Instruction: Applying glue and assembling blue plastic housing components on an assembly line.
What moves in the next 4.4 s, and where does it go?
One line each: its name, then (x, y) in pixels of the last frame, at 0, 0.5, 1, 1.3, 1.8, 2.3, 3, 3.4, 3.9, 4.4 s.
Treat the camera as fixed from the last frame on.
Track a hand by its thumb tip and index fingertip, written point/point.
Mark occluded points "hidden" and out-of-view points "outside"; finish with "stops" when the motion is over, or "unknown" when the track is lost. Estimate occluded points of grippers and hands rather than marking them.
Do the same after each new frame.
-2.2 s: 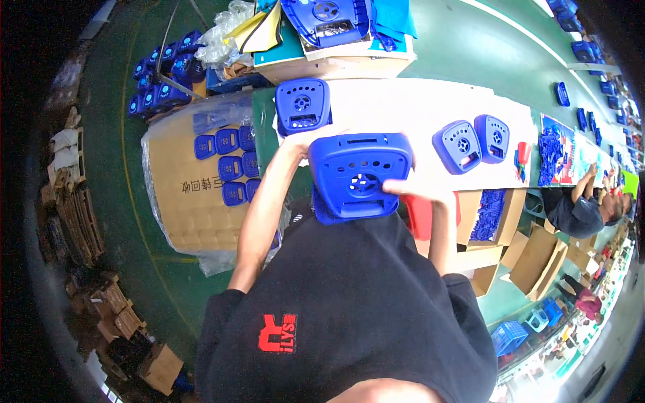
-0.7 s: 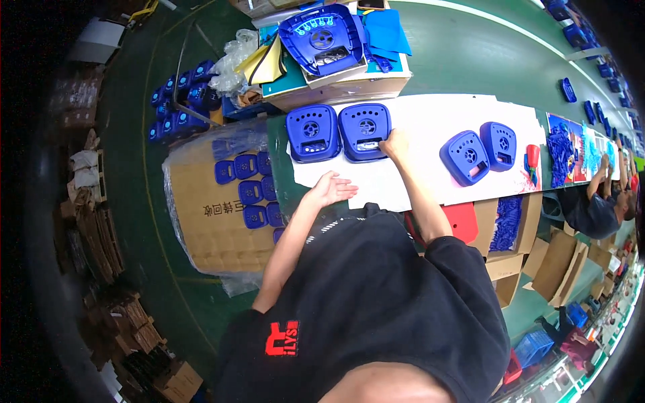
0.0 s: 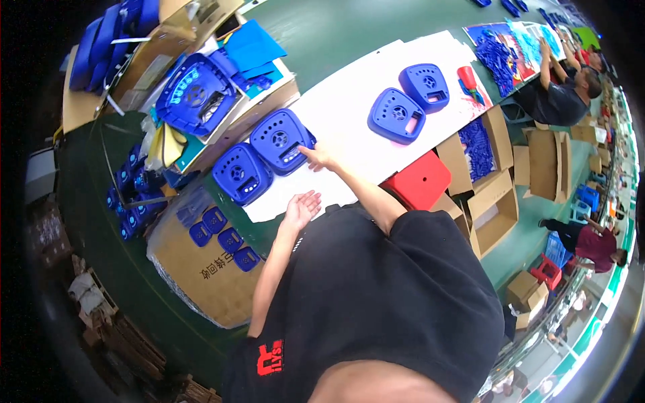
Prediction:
blue plastic housing half: (396, 116) (396, 116) (392, 117) (396, 117) (380, 120) (369, 153) (378, 171) (382, 167) (360, 151) (389, 162)
blue plastic housing half: (424, 87) (424, 87) (425, 79) (427, 81) (405, 93) (393, 138) (414, 153) (429, 134) (399, 152) (429, 148)
left hand: (302, 193)/(314, 190) (354, 160)/(359, 167) (397, 140)/(386, 149) (393, 139)/(385, 140) (376, 159)/(364, 142) (368, 179)/(352, 153) (386, 183)/(362, 153) (367, 180)/(337, 150) (359, 195)/(330, 166) (442, 218)/(426, 174)
right hand: (299, 149)/(308, 156) (432, 114)/(452, 107) (407, 105)/(441, 87) (410, 106)/(442, 89) (413, 114)/(390, 119) (403, 165)/(383, 147) (434, 207)/(398, 148) (443, 202)/(407, 139) (422, 152)/(400, 116) (423, 142)/(389, 136)

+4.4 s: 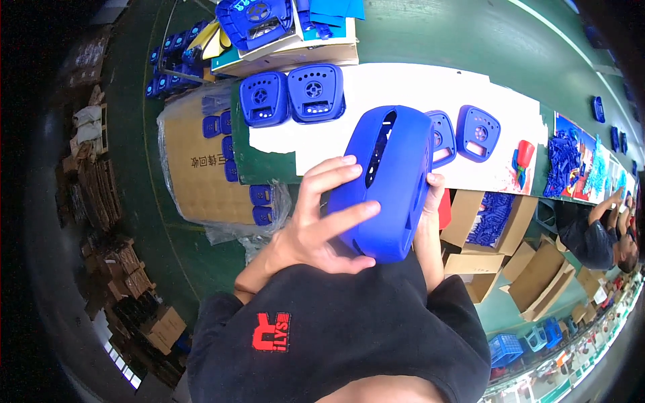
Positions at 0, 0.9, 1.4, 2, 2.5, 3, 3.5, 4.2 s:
blue plastic housing half: (361, 171) (404, 206) (395, 218) (389, 234) (398, 226) (354, 195) (361, 170) (346, 185)
blue plastic housing half: (405, 184) (439, 230) (435, 236) (437, 232) (439, 234) (401, 199) (386, 147) (374, 162)
left hand: (375, 256)/(378, 206) (371, 302)/(401, 269) (417, 229)/(455, 167) (424, 204)/(448, 165) (442, 180)/(455, 172) (366, 138)/(380, 107) (351, 166)/(337, 100) (353, 164)/(335, 131)
right hand: (427, 175)/(403, 148) (442, 180)/(413, 146) (443, 187)/(417, 151) (447, 187)/(419, 145) (450, 193)/(425, 151) (424, 167)/(404, 160) (434, 152)/(399, 149) (414, 161)/(403, 167)

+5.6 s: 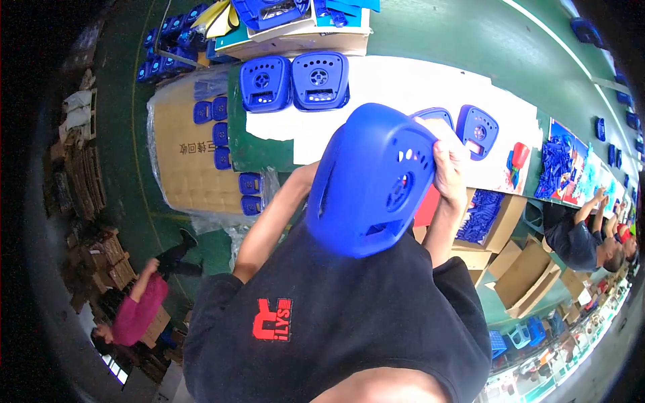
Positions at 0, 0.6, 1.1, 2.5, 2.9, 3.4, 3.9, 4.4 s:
blue plastic housing half: (324, 181) (311, 183) (346, 166) (361, 143) (364, 108) (382, 106) (375, 110) (374, 105)
blue plastic housing half: (381, 181) (370, 177) (398, 176) (382, 111) (375, 80) (387, 77) (385, 82) (383, 80)
left hand: (363, 181)/(375, 133) (353, 185)/(370, 142) (365, 170)/(388, 133) (345, 125)/(332, 114) (314, 166)/(317, 167) (324, 151)/(329, 152) (343, 138)/(348, 143) (360, 136)/(363, 141)
right hand: (435, 141)/(417, 126) (400, 157)/(401, 127) (420, 164)/(406, 132) (385, 139)/(389, 122) (382, 96)/(386, 90) (402, 89)/(418, 80) (394, 101)/(412, 95) (433, 118)/(441, 114)

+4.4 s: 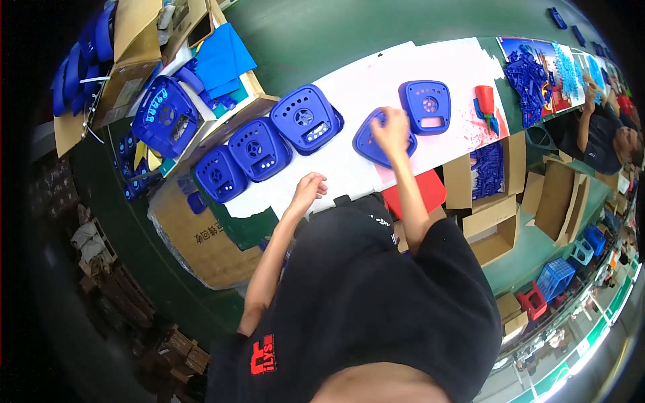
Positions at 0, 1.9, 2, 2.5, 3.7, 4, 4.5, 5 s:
blue plastic housing half: (382, 139) (211, 300) (198, 309) (193, 303) (206, 283) (203, 281) (193, 276) (248, 244)
blue plastic housing half: (426, 107) (200, 292) (200, 295) (192, 302) (226, 257) (198, 287) (202, 279) (204, 260)
left hand: (319, 177)/(326, 178) (223, 299)/(218, 275) (225, 332)/(218, 313) (218, 320)/(211, 301) (181, 302)/(169, 281) (197, 308)/(172, 289) (189, 283)/(175, 258) (232, 284)/(218, 270)
right hand: (376, 120)/(382, 110) (249, 308)/(248, 291) (244, 309)/(249, 298) (235, 315)/(234, 305) (244, 244)/(236, 227) (240, 250)/(227, 232) (228, 253)/(229, 230) (226, 237)/(237, 208)

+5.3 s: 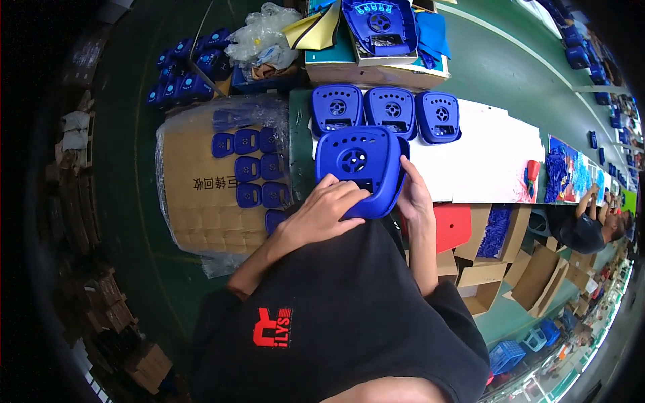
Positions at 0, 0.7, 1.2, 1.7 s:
blue plastic housing half: (400, 171) (303, 174) (300, 188) (334, 210)
blue plastic housing half: (357, 169) (346, 167) (341, 178) (352, 173)
left hand: (359, 223)/(368, 197) (291, 148)/(315, 155) (287, 151)/(323, 154) (306, 138)/(338, 150)
right hand: (406, 157)/(391, 155) (345, 221)/(343, 188) (338, 222)/(336, 185) (375, 182)/(369, 143)

